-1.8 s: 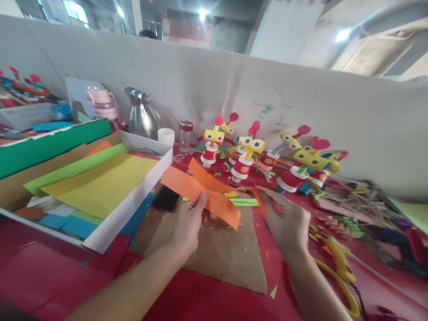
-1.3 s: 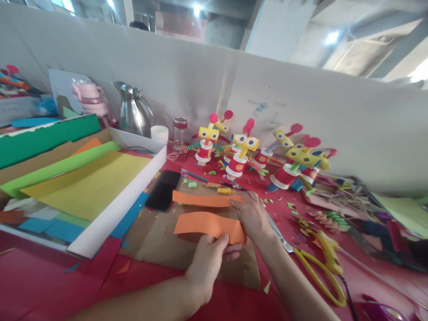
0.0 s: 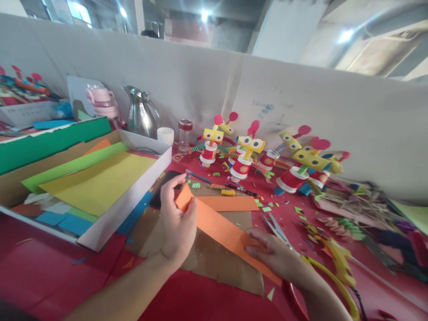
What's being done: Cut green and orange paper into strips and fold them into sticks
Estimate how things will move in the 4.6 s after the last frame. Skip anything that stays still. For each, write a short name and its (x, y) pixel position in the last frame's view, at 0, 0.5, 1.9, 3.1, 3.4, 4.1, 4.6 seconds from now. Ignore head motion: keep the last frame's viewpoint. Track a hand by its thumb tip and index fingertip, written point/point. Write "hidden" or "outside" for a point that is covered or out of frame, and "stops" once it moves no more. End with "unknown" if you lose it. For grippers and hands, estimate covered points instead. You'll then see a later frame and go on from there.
orange paper strip: (226, 233) (207, 242) (199, 237) (193, 238) (191, 239) (192, 237) (200, 241)
left hand: (192, 197)/(183, 177) (181, 201)/(199, 191) (229, 253)/(222, 260) (227, 251)/(221, 257) (227, 251)/(220, 256) (226, 252)/(219, 256) (201, 246)/(193, 251)
right hand: (245, 245)/(240, 237) (237, 254)/(235, 247) (253, 262)/(251, 269) (249, 256)/(249, 262) (248, 255)/(250, 258) (235, 282)/(232, 258) (232, 284)/(229, 257)

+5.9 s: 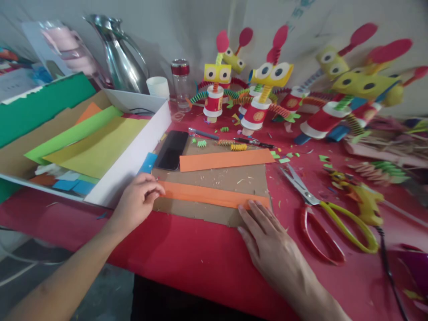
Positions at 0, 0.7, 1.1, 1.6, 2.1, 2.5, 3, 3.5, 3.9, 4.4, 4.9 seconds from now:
left hand: (156, 190)/(162, 194) (183, 223)/(185, 199) (191, 226)/(192, 200) (193, 226)/(190, 196) (191, 227)/(195, 198) (193, 221)/(183, 196) (243, 201)/(241, 202) (246, 203)/(249, 198) (240, 205)/(249, 200) stops
right hand: (242, 228)/(241, 208) (217, 226)/(217, 202) (217, 225)/(217, 203) (240, 230)/(247, 206) (256, 235)/(267, 207) (257, 233)/(266, 208) (267, 205)/(262, 198) (271, 200)/(263, 199) (275, 205)/(262, 204) (283, 207)/(263, 206) (275, 206)/(261, 205)

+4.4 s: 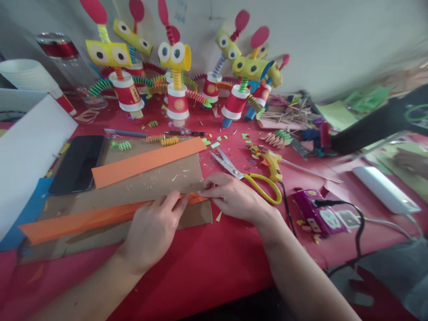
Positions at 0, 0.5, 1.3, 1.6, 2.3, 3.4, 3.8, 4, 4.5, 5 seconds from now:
orange paper strip: (127, 212) (126, 211) (123, 213) (117, 213) (124, 214) (142, 209) (139, 210) (138, 210) (128, 212) (129, 212)
left hand: (172, 208)/(186, 197) (173, 207)/(185, 197) (168, 209)/(175, 205) (160, 207)/(168, 206) (150, 214)/(160, 207) (127, 216)/(142, 206) (116, 218)/(139, 206) (112, 220)/(138, 205) (85, 225)/(115, 207) (71, 229)/(101, 214)
right hand: (213, 193)/(197, 197) (205, 195)/(195, 198) (186, 224)/(180, 196) (185, 223)/(178, 197) stops

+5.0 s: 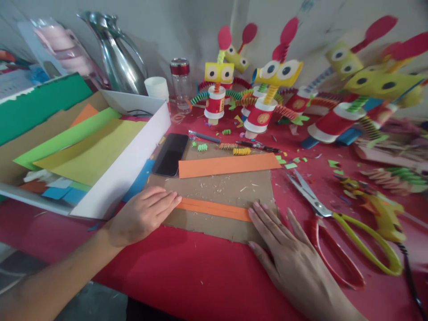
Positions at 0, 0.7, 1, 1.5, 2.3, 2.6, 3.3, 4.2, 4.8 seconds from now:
left hand: (166, 204)/(185, 200) (151, 209)/(174, 198) (158, 215)/(171, 197) (172, 215)/(169, 192) (204, 229)/(199, 198) (191, 226)/(183, 196) (193, 229)/(184, 199) (235, 208)/(238, 205) (233, 204)/(233, 208)
right hand: (253, 240)/(249, 209) (253, 241)/(249, 209) (253, 241)/(250, 208) (252, 240)/(245, 211) (208, 232)/(209, 203) (210, 232)/(210, 203) (211, 231)/(209, 203) (266, 207)/(262, 210) (249, 204)/(247, 202)

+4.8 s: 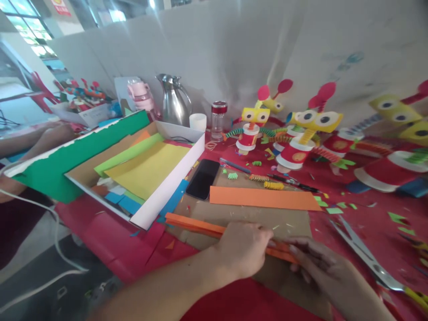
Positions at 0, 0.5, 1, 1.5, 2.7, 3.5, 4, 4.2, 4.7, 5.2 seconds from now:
orange paper strip: (234, 236) (226, 233) (223, 232) (222, 235) (231, 232) (242, 230) (244, 234) (254, 234) (260, 227) (251, 231)
left hand: (268, 243)/(266, 247) (270, 237)/(271, 243) (268, 242)/(277, 246) (275, 248)/(277, 252) (283, 244)/(288, 238) (283, 242)/(285, 238) (281, 243)/(280, 245) (277, 240)/(276, 245) (244, 225)/(247, 229) (229, 234)/(239, 228)
right hand: (287, 248)/(283, 244) (295, 247)/(288, 242) (302, 250)/(290, 247) (303, 259)/(297, 260) (310, 239)/(309, 238) (305, 243)/(291, 240) (302, 245)/(288, 241) (307, 244)/(292, 245) (319, 241)/(306, 241) (304, 249)/(286, 238)

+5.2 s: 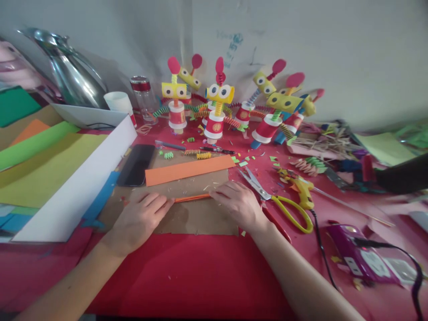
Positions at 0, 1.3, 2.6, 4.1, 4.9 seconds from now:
orange paper strip: (182, 200) (175, 203) (183, 201) (174, 207) (173, 208)
left hand: (161, 210)/(172, 202) (134, 216)/(152, 206) (181, 214)/(185, 206) (201, 194)/(203, 195) (200, 191)/(203, 192)
right hand: (219, 199)/(209, 195) (194, 216)/(185, 201) (207, 214)/(200, 199) (233, 197)/(226, 188) (233, 199)/(228, 187)

